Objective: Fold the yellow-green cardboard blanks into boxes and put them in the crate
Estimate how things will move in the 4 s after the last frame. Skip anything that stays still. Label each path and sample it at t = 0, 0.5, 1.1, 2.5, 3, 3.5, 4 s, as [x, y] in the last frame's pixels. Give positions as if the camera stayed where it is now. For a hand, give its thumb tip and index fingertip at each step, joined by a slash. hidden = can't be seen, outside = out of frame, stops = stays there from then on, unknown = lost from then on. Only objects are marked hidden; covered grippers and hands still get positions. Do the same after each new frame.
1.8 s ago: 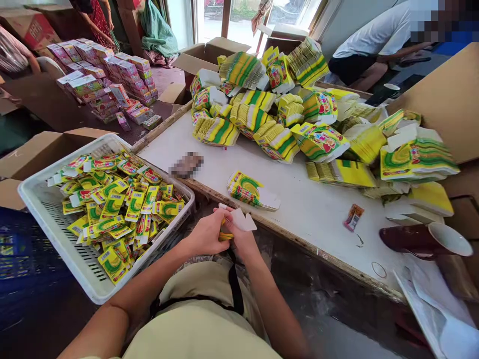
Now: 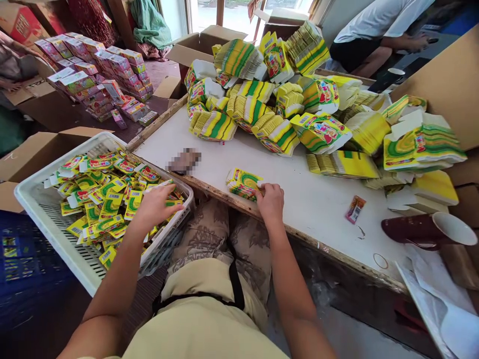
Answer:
yellow-green cardboard box: [246, 182] [230, 192] [209, 206] [223, 204] [219, 212] [230, 221] [232, 212]
left hand: [183, 206]/[177, 187] [229, 223]/[229, 203] [207, 203]/[219, 196] [215, 205]/[224, 207] [215, 200]/[220, 207] [230, 248]/[231, 199] [233, 227]/[232, 197]
right hand: [255, 188]/[258, 187] [236, 201]/[244, 201] [217, 224]/[225, 212] [231, 208]/[224, 209] [226, 214]/[225, 224] [247, 226]/[236, 226] unknown

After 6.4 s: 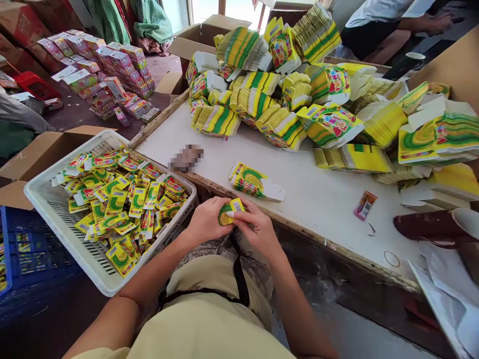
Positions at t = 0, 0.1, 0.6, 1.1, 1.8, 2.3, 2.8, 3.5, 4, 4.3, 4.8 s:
yellow-green cardboard box: [231, 210] [230, 211] [227, 207] [144, 172] hidden hidden hidden hidden hidden hidden hidden
yellow-green cardboard box: [249, 178] [249, 178] [249, 178] [249, 177] [242, 184] [204, 200] [207, 199] [226, 214] [232, 215] [232, 224] [231, 215]
left hand: [229, 222]/[231, 204] [229, 223]/[231, 203] [223, 217]/[224, 196] [178, 192]/[161, 169] [239, 210]/[238, 194] [204, 193]/[214, 200] [191, 187]/[209, 192] [232, 237]/[229, 206] [236, 235]/[231, 204] [232, 237]/[238, 210] [229, 229]/[227, 204]
right hand: [236, 219]/[228, 214] [233, 219]/[229, 209] [231, 209]/[232, 191] [261, 190]/[264, 186] [239, 200]/[251, 200] [213, 223]/[224, 214] [210, 220]/[215, 216] [241, 217]/[241, 207] [247, 206]/[230, 196] [237, 212]/[224, 202] [239, 217]/[236, 200]

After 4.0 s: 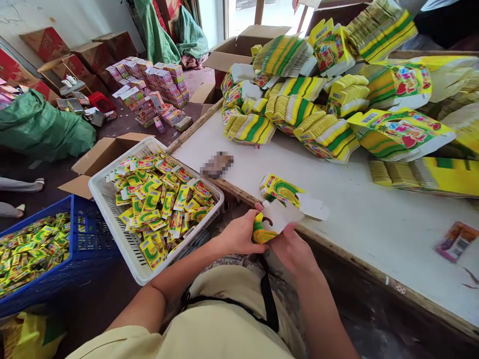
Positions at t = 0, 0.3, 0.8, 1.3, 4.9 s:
yellow-green cardboard box: [265, 226] [264, 236] [262, 226] [264, 232] hidden
left hand: [268, 249]/[263, 214] [262, 249]/[272, 222] [259, 240]/[258, 214] [261, 245]/[261, 220] [282, 206]/[285, 183]
right hand: [284, 220]/[264, 206] [271, 224]/[256, 212] [272, 229]/[270, 211] [275, 243]/[269, 234] unknown

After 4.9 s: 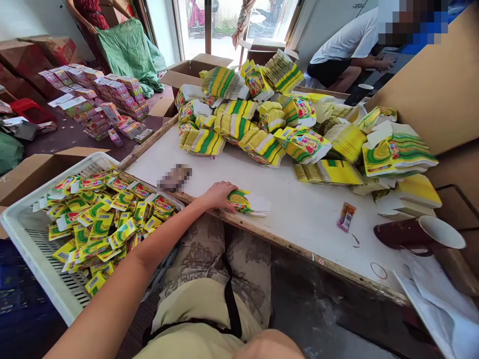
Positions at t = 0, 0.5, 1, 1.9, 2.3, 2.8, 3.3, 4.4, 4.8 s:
yellow-green cardboard box: [239, 199] [239, 199] [226, 203] [210, 218] [225, 221] [226, 231] [230, 244] [211, 227] [168, 213]
left hand: [236, 212]/[237, 190] [236, 214]/[238, 190] [223, 205]/[220, 186] [207, 207]/[213, 208] [214, 217]/[220, 213] [232, 254]/[231, 222] [229, 256]/[235, 229] [205, 237]/[206, 217] [181, 220]/[175, 202]

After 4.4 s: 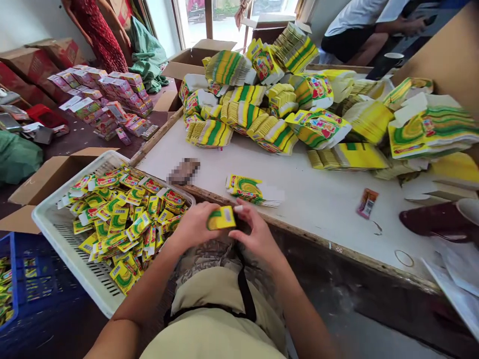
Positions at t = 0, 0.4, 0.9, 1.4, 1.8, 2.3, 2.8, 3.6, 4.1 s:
yellow-green cardboard box: [222, 217] [179, 206] hidden hidden hidden hidden hidden hidden hidden
yellow-green cardboard box: [246, 187] [247, 185] [217, 207] [231, 209] [230, 220] [240, 231] [232, 220] [173, 204] [179, 215]
left hand: [216, 227]/[216, 208] [192, 212]/[185, 195] [211, 193]/[223, 198] [220, 206]/[226, 206] [237, 243]/[234, 208] [239, 244]/[241, 219] [228, 236]/[226, 215] [180, 213]/[169, 193] [238, 224]/[233, 204]
right hand: [232, 226]/[238, 209] [255, 191]/[257, 188] [222, 229]/[230, 215] [243, 220]/[243, 218] [239, 229]/[237, 219] [239, 226]/[237, 204] [235, 230]/[230, 217] [254, 193]/[255, 186] [248, 197]/[262, 191]

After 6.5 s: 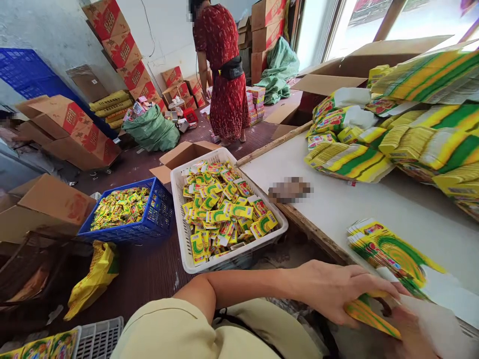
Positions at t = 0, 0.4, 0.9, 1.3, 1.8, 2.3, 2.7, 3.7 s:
yellow-green cardboard box: [372, 312] [359, 290] [366, 297] [258, 205] hidden hidden hidden hidden
yellow-green cardboard box: [393, 254] [393, 254] [393, 254] [393, 248] [400, 249] [332, 258] [358, 267] [356, 286]
left hand: [376, 330]/[400, 294] [356, 316]/[361, 265] [371, 319]/[381, 280] [274, 226]/[268, 207] [332, 281]/[329, 257] [337, 233]/[341, 241] [355, 256]/[353, 259] [352, 318]/[365, 270]

